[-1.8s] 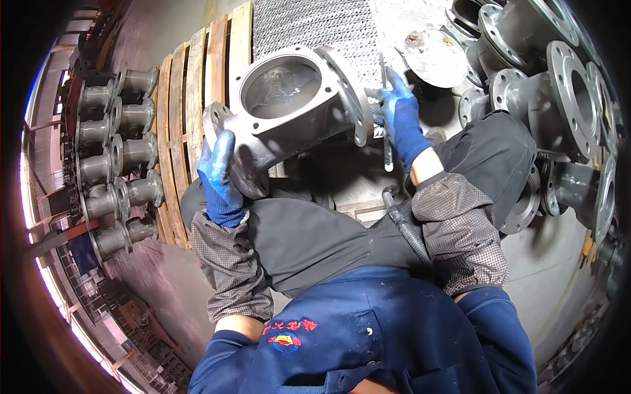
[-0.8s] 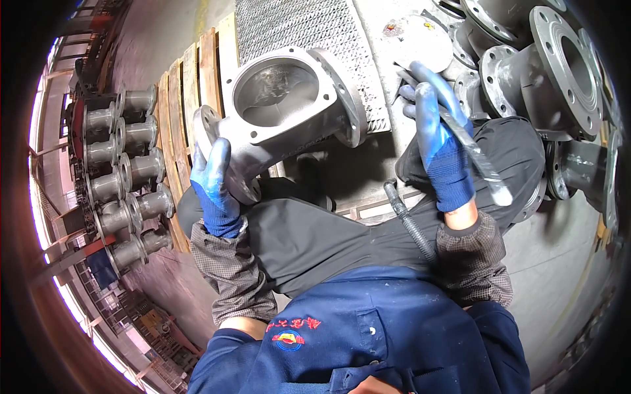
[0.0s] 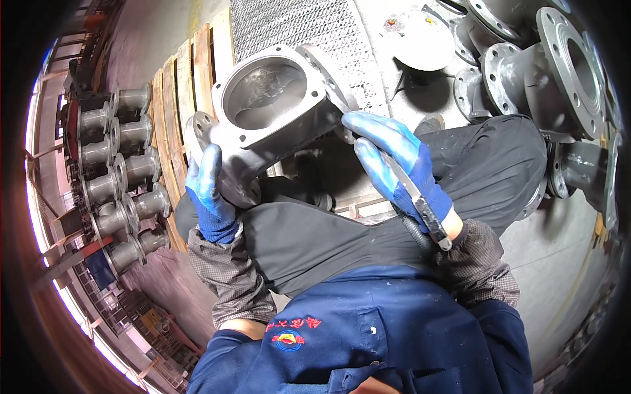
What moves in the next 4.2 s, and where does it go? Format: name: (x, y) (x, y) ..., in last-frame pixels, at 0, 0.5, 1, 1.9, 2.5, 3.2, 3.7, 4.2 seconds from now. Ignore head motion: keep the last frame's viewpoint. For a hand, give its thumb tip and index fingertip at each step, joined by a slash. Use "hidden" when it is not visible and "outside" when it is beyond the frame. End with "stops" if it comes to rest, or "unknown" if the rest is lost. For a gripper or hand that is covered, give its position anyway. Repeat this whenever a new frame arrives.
long thin metal scraper blade: (392, 165) (373, 153) (373, 163) (366, 167) (375, 158) (344, 173) stops
right hand: (365, 140)/(355, 119) (347, 122)/(339, 101) (350, 129)/(340, 101) (344, 132)/(334, 108) (347, 120)/(345, 100) (339, 131)/(335, 120) (334, 136)/(328, 106) (335, 129)/(333, 116)

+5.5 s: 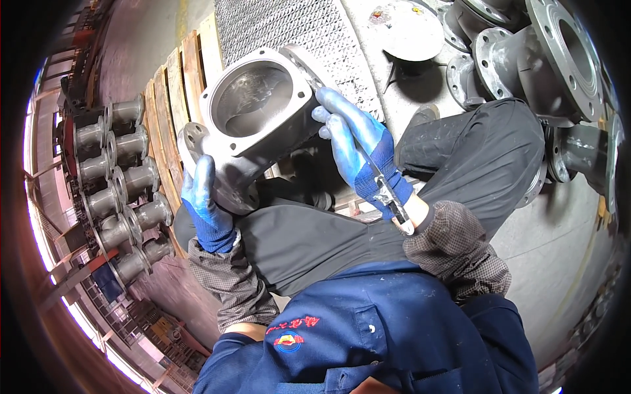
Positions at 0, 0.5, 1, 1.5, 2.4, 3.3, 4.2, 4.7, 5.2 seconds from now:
grey flanged metal valve body: (259, 126) (259, 127) (259, 128) (259, 128) (261, 127) (260, 128) (262, 127) (274, 114) (276, 117)
long thin metal scraper blade: (361, 152) (350, 157) (361, 158) (357, 151) (362, 165) (364, 159) (386, 148) (441, 107) (414, 104)
left hand: (214, 175)/(211, 156) (212, 176)/(210, 158) (211, 170)/(211, 159) (214, 176)/(206, 156) (209, 175)/(210, 156) (207, 176)/(209, 157) (213, 176)/(208, 154) (218, 162)/(209, 135) (223, 161)/(210, 135)
right hand: (328, 117)/(325, 95) (325, 125)/(324, 104) (336, 126)/(329, 103) (335, 112)/(331, 96) (339, 116)/(334, 93) (332, 125)/(322, 99) (348, 116)/(341, 92) (433, 75)/(436, 62) (407, 92)/(415, 76)

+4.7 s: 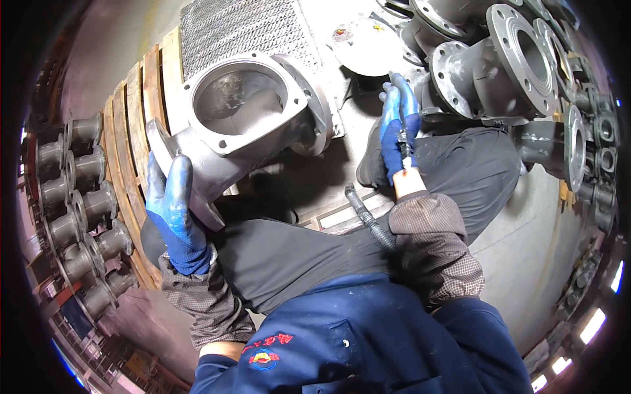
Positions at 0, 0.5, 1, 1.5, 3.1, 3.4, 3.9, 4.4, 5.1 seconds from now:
long thin metal scraper blade: (401, 118) (372, 118) (417, 117) (431, 120) (367, 174) (344, 172) (314, 179) (350, 160) (356, 154)
left hand: (186, 180)/(178, 150) (192, 178)/(179, 150) (188, 173)/(180, 145) (188, 179)/(186, 151) (174, 170)/(188, 159) (176, 166)/(190, 166) (175, 162)/(190, 158) (179, 168)/(189, 165) (172, 167)/(185, 156)
right hand: (394, 89)/(396, 76) (365, 107)/(374, 91) (414, 94)/(409, 85) (420, 91)/(414, 81) (340, 146)/(336, 122) (324, 138)/(314, 112) (307, 143)/(301, 120) (328, 126)/(323, 105) (333, 119)/(323, 100)

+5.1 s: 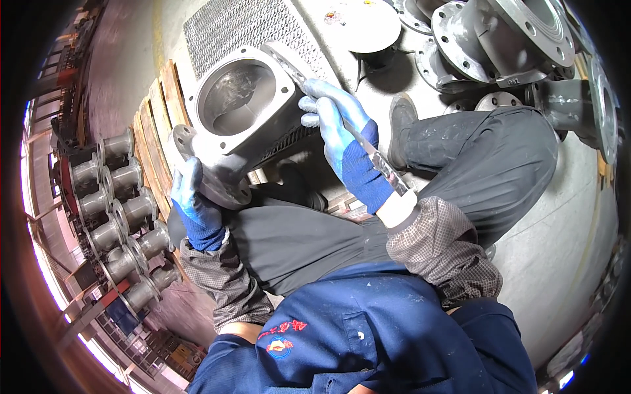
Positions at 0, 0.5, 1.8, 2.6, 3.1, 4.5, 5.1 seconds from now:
long thin metal scraper blade: (355, 133) (356, 137) (352, 141) (348, 133) (360, 141) (332, 169) (360, 146)
left hand: (188, 167)/(201, 157) (195, 169)/(203, 158) (204, 180)/(197, 161) stops
right hand: (324, 101)/(313, 85) (332, 102)/(324, 85) (319, 110)/(312, 88) (318, 102)/(308, 81) (333, 104)/(328, 84) (313, 138)/(303, 109) (329, 102)/(325, 83)

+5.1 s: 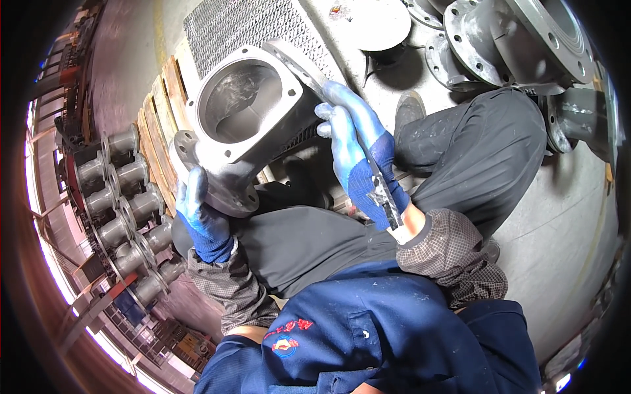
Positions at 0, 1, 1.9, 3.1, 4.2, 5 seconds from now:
grey flanged metal valve body: (249, 130) (249, 130) (250, 129) (261, 130) (266, 133) (266, 125)
long thin metal scraper blade: (367, 155) (360, 148) (357, 110) (378, 88) (420, 108) (421, 107)
left hand: (208, 185)/(202, 165) (208, 186)/(201, 167) (177, 180)/(190, 151) (182, 186)/(189, 154) (208, 192)/(210, 175) (200, 170)/(209, 152)
right hand: (335, 108)/(331, 87) (331, 114)/(317, 89) (327, 76)/(324, 54) (348, 57)/(338, 48) (408, 76)/(408, 59) (403, 76)/(406, 57)

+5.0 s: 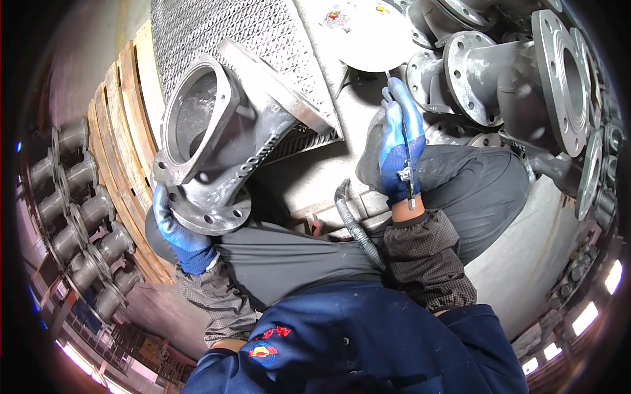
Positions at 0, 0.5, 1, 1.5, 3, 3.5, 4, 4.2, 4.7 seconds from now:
grey flanged metal valve body: (229, 138) (234, 138) (234, 140) (241, 137) (235, 141) (243, 137) (239, 139) stops
long thin metal scraper blade: (405, 140) (422, 177) (333, 191) (322, 184) (332, 171) (337, 192) (311, 193) (314, 190) (330, 186)
left hand: (156, 191)/(164, 167) (168, 187)/(177, 161) (178, 194)/(184, 169) (186, 193)/(187, 169) (193, 200)/(191, 173) (193, 199)/(190, 177) (182, 194)/(190, 167) stops
right hand: (394, 106)/(398, 83) (415, 147)/(408, 97) (312, 159)/(285, 130) (308, 151)/(271, 123) (299, 131)/(288, 96) (306, 153)/(295, 112) (289, 145)/(266, 115) (297, 147)/(276, 119) (290, 142)/(274, 108)

